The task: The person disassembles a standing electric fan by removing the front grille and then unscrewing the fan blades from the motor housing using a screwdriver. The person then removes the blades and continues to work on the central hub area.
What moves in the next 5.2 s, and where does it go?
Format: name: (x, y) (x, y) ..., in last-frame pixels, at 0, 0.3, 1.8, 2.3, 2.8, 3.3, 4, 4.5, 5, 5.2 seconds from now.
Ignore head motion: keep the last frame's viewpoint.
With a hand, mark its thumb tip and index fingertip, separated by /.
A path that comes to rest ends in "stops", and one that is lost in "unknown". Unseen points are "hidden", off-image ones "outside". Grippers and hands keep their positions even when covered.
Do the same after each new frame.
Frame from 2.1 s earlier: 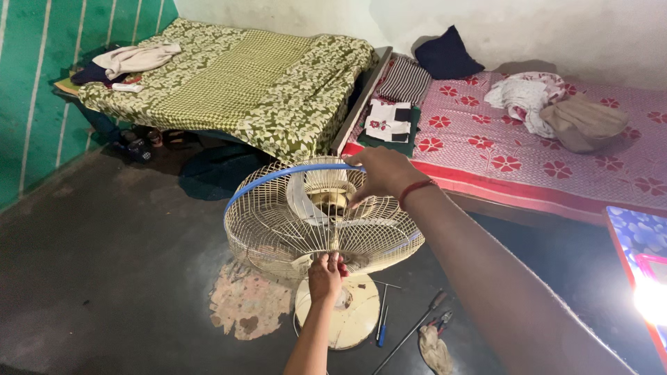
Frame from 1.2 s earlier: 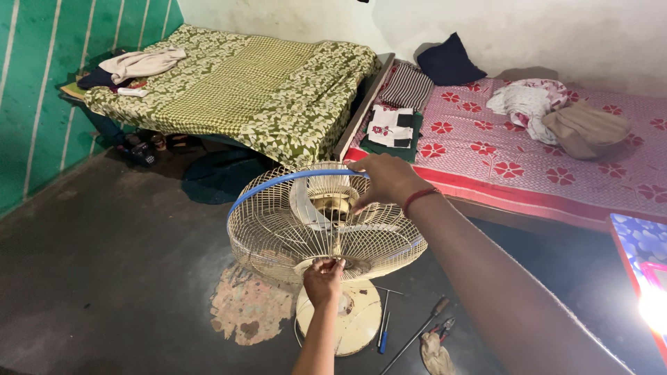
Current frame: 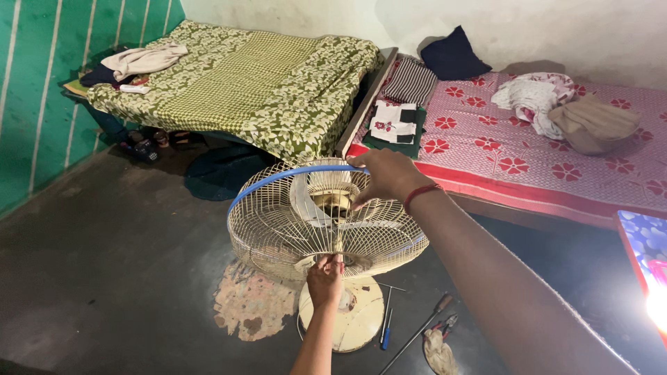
left hand: (338, 256)/(342, 263) (334, 257)/(343, 263) (312, 267)/(314, 275) (306, 268)/(314, 277) (308, 269)/(308, 275) (307, 271)/(305, 274) (305, 272)/(312, 275) (333, 263)/(330, 265) (327, 264)/(339, 272) (339, 267)/(347, 281)
right hand: (356, 212)/(352, 163) (355, 213)/(351, 163) (354, 216)/(351, 166) (352, 216)/(350, 165) (352, 215)/(350, 166) (351, 215)/(348, 166) (351, 217)/(348, 170) stops

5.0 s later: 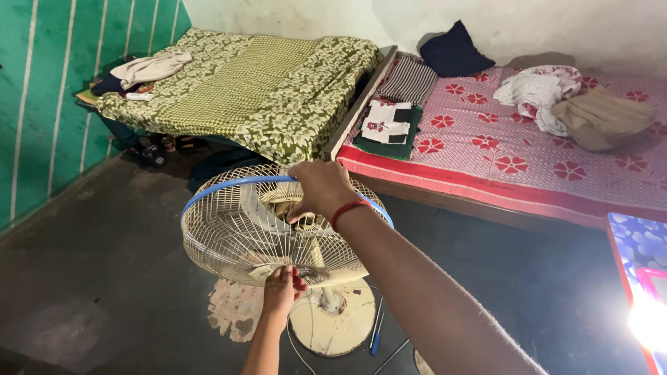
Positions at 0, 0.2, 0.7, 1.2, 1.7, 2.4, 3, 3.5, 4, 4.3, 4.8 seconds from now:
cream pedestal fan with blue-rimmed wire grille: (287, 227) (286, 225) (283, 227) (283, 226) (268, 232) (252, 236) (240, 234) (280, 221) (282, 210) (277, 209) (276, 214)
left hand: (288, 267)/(300, 276) (296, 271)/(303, 285) (299, 226)/(267, 168) (277, 242)/(250, 168) (264, 235)/(249, 169) (253, 252)/(229, 177) (251, 248)/(208, 191) (296, 236)/(273, 170) (268, 217)/(265, 150) (262, 218)/(255, 151) (278, 230)/(267, 164)
right hand: (291, 223)/(293, 179) (291, 220)/(291, 174) (295, 216)/(293, 168) (298, 239)/(298, 155) (303, 236)/(302, 168) (297, 245)/(301, 166) (296, 232)/(282, 161) (342, 223)/(341, 155) (308, 225)/(329, 164) (303, 223)/(318, 159) (320, 228)/(331, 157)

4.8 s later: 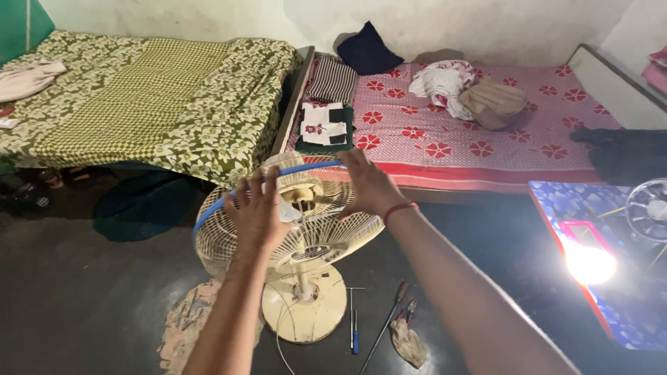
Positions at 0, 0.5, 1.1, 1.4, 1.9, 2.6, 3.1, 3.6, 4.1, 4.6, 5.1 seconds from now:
cream pedestal fan with blue-rimmed wire grille: (292, 216) (276, 225) (295, 221) (300, 218) (302, 218) (301, 211) (298, 208) (294, 197) (291, 199) (288, 200) (284, 201)
left hand: (294, 231)/(274, 168) (257, 237)/(230, 174) (293, 235)/(266, 169) (297, 232)/(273, 169) (297, 239)/(264, 168) (309, 206)/(255, 166) (302, 190)/(253, 150) (280, 214)/(263, 152) (260, 210)/(263, 151) (250, 208)/(260, 149) (238, 206)/(256, 154)
right hand: (338, 220)/(339, 152) (304, 230)/(302, 164) (334, 223)/(331, 158) (343, 221)/(340, 157) (352, 219)/(328, 153) (327, 208)/(320, 154) (324, 194)/(316, 143) (319, 176)/(310, 129) (320, 174)/(316, 121) (326, 193)/(318, 136) (358, 164)/(314, 142)

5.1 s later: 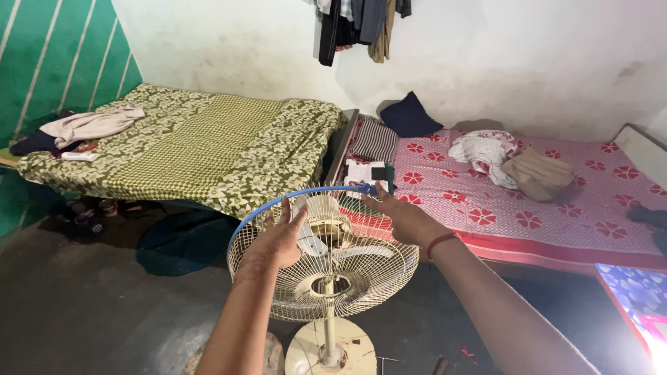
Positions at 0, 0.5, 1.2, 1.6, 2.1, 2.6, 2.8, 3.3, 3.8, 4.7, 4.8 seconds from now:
cream pedestal fan with blue-rimmed wire grille: (324, 253) (325, 254) (335, 265) (332, 274) (334, 273) (322, 283) (311, 287) (281, 282) (350, 305) stops
left hand: (282, 253)/(305, 204) (276, 252)/(307, 204) (281, 280)/(300, 223) (280, 300)/(297, 237) (329, 275)/(314, 225) (364, 273)/(331, 216) (378, 274)/(352, 210) (381, 262)/(350, 219) (446, 374)/(458, 350) (427, 364)/(423, 348) (426, 365)/(423, 348)
right hand: (404, 224)/(361, 198) (401, 225)/(363, 196) (419, 254)/(379, 218) (404, 255)/(394, 221) (374, 284)/(369, 214) (369, 292)/(363, 222) (366, 288)/(361, 221) (398, 303)/(381, 252) (441, 339)/(435, 331) outside outside

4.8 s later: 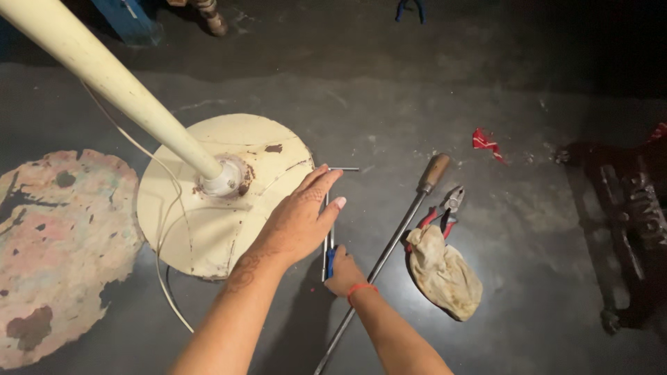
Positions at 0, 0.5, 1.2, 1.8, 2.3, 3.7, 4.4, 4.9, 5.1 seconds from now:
cream pedestal fan with blue-rimmed wire grille: (68, 47) (68, 47) (68, 47) outside outside outside outside outside outside
left hand: (340, 200)/(338, 169) (315, 165)/(311, 127) unknown
right hand: (328, 281)/(339, 249) (317, 183)/(322, 187) outside unknown

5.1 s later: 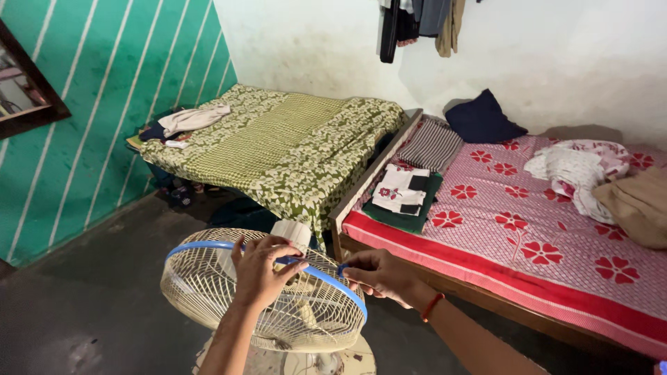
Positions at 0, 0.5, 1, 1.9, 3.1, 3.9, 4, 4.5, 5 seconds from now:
cream pedestal fan with blue-rimmed wire grille: (264, 291) (261, 288) (259, 287) (254, 288) (250, 293) stops
right hand: (346, 272)/(342, 273) (352, 264)/(344, 276) (345, 273)/(338, 279) (335, 284)/(338, 260) (345, 273)/(341, 286) (338, 278)/(337, 268) stops

